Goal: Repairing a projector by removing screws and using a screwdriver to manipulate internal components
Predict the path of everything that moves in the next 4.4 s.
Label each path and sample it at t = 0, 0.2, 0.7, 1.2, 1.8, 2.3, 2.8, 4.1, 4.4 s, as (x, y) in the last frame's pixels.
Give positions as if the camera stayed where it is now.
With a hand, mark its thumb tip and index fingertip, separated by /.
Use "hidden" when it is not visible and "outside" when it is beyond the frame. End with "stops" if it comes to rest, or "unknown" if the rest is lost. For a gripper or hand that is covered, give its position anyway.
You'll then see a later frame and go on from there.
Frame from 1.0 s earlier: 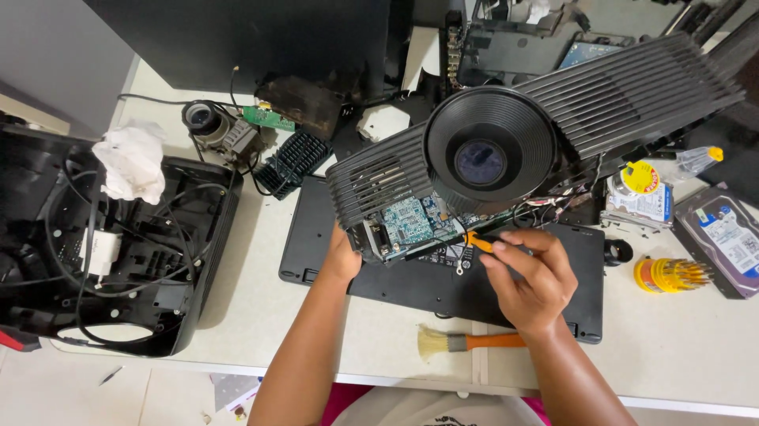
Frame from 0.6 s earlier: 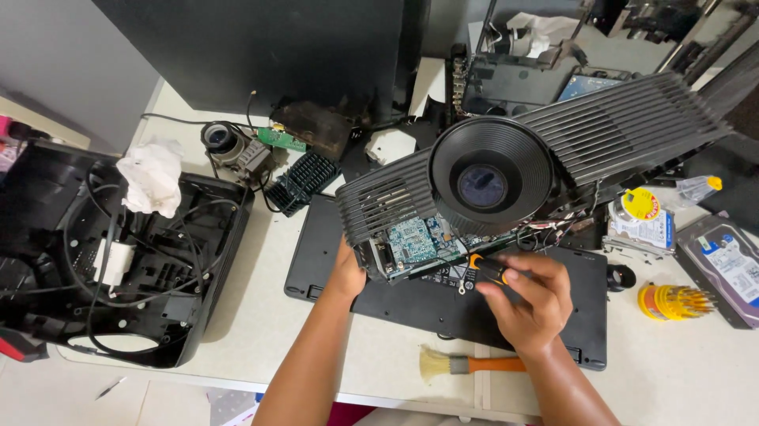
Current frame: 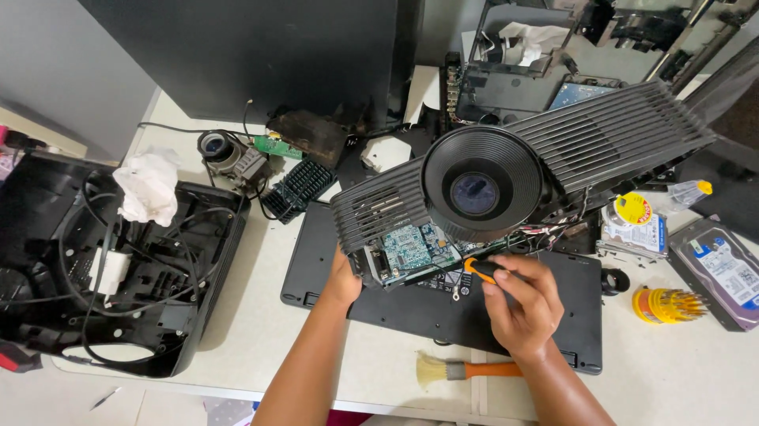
left hand: (363, 246)/(365, 224) (368, 247)/(369, 234) (366, 243)/(374, 233) (360, 243)/(371, 224) (361, 239)/(377, 228) (358, 239)/(378, 228) (345, 244)/(368, 232) (355, 242)/(374, 220) (355, 241)/(374, 222)
right hand: (490, 285)/(498, 277) (483, 290)/(497, 280) (484, 284)/(501, 280) (498, 277)/(512, 263) (478, 266)/(484, 256) (484, 271)/(482, 263) (488, 276)/(490, 265) stops

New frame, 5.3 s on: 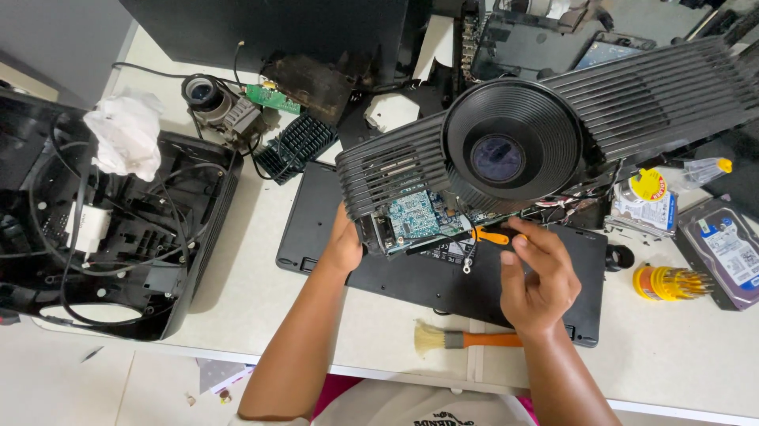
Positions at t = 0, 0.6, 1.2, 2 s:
right hand: (504, 251)/(514, 244) (492, 254)/(509, 244) (489, 246)/(509, 240) (503, 242)/(508, 235)

